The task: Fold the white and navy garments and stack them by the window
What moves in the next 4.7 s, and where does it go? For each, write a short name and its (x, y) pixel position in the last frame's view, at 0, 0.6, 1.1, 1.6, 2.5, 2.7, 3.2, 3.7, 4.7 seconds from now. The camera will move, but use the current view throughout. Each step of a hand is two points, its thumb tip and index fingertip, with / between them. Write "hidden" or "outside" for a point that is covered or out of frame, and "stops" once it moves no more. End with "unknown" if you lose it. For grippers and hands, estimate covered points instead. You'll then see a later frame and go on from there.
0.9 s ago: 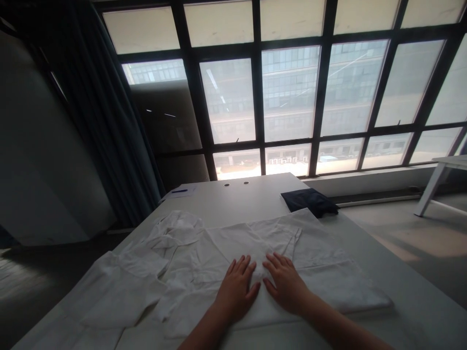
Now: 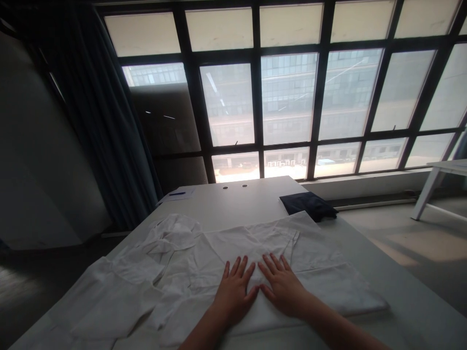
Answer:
white shirt: (269, 277) (269, 277) (269, 277) (269, 277) (263, 283) (262, 286) (265, 304) (266, 298) (274, 305)
right hand: (261, 287)/(257, 263) (262, 287)/(258, 265) (271, 284)/(271, 256) (329, 263)/(330, 247) (315, 271)/(314, 253) (317, 274)/(315, 255) (326, 272)/(327, 273) (308, 241)/(305, 239) (336, 264)/(330, 264)

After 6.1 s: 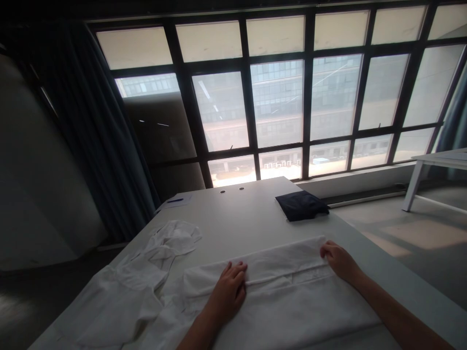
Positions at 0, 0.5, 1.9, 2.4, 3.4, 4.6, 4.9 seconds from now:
left hand: (239, 287)/(250, 284) (239, 290)/(249, 287) (244, 283)/(247, 263) (245, 283)/(248, 263) (241, 280)/(243, 264) (191, 268)/(194, 268) (205, 264)/(208, 259)
right hand: (328, 254)/(324, 258) (328, 251)/(326, 257) (333, 250)/(327, 245) (259, 267)/(256, 250) (316, 247)/(315, 237) (326, 243)/(322, 244) (322, 242)/(318, 239)

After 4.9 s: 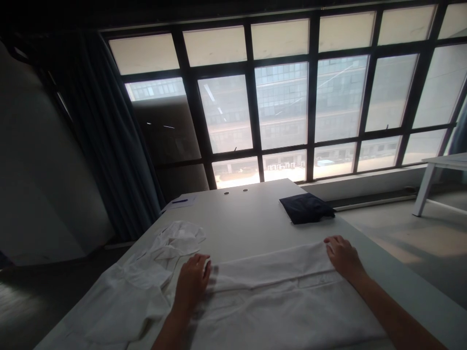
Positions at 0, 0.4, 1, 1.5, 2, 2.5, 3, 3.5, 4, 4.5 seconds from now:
left hand: (210, 265)/(213, 260) (254, 298)/(256, 273) (245, 284)/(249, 284) (236, 280)/(231, 262) (227, 282)/(217, 261) (228, 275)/(221, 265) (227, 268)/(227, 259) (254, 299)/(254, 270) (259, 312)/(257, 273) (261, 312)/(254, 271)
right hand: (328, 246)/(324, 243) (301, 261)/(300, 248) (303, 265)/(300, 248) stops

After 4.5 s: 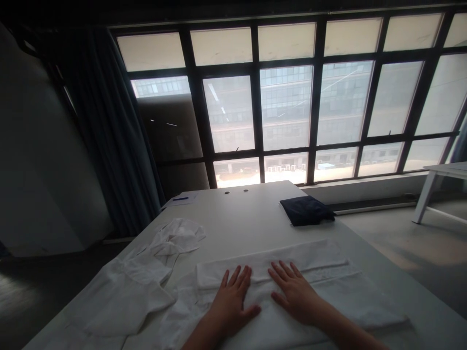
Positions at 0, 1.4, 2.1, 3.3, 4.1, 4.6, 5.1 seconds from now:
white shirt: (279, 299) (280, 297) (280, 297) (281, 298) (282, 297) (289, 295) (301, 297)
left hand: (258, 311)/(252, 271) (210, 276)/(203, 261) (200, 263)/(193, 252) (195, 279)/(201, 269) (190, 289)/(200, 267) (222, 274)/(226, 249) (235, 266)/(235, 261)
right hand: (273, 295)/(267, 271) (260, 291)/(253, 273) unknown

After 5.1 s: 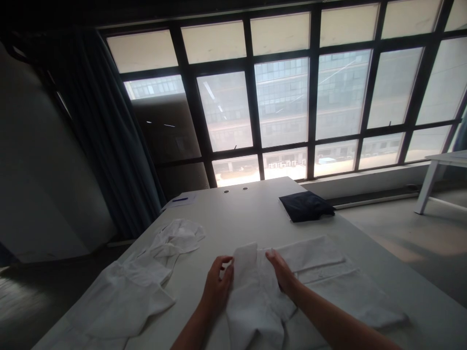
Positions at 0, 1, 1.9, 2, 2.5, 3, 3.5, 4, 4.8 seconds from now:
white shirt: (301, 294) (296, 291) (296, 290) (296, 290) (296, 291) (294, 289) (279, 278) (278, 272) (280, 254)
left hand: (234, 265)/(234, 260) (231, 258)/(234, 269) (234, 263)/(231, 274) (233, 262)/(231, 272) (230, 262)/(228, 268) (254, 291)/(257, 272) (230, 266)/(218, 251) (232, 272)/(234, 269) (227, 292)/(245, 267)

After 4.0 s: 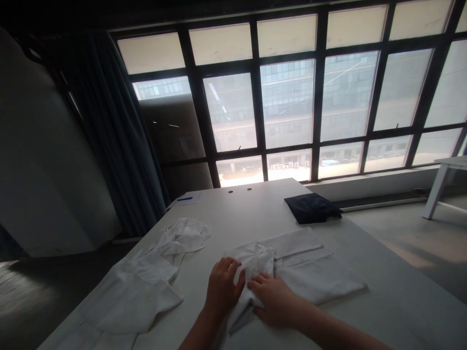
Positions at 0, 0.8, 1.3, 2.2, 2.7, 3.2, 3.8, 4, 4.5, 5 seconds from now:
white shirt: (287, 272) (288, 255) (289, 254) (289, 255) (288, 255) (289, 254) (289, 255) (289, 255) (295, 282) (295, 282)
left hand: (241, 271)/(242, 268) (235, 291)/(253, 267) (234, 296)/(252, 268) (243, 293)/(251, 290) (242, 295)/(246, 294) (263, 295)/(269, 288) (269, 314)/(276, 284) (269, 318)/(277, 286) (289, 327)/(287, 324) (288, 331)/(303, 325)
right hand: (254, 314)/(247, 290) (264, 275)/(255, 270) (272, 275)/(263, 270) (274, 282)/(270, 281) (281, 278)/(273, 278) (277, 266)/(274, 271) (276, 249)/(276, 245) (279, 244)/(277, 241) (275, 253)/(272, 246) (279, 246)/(275, 245)

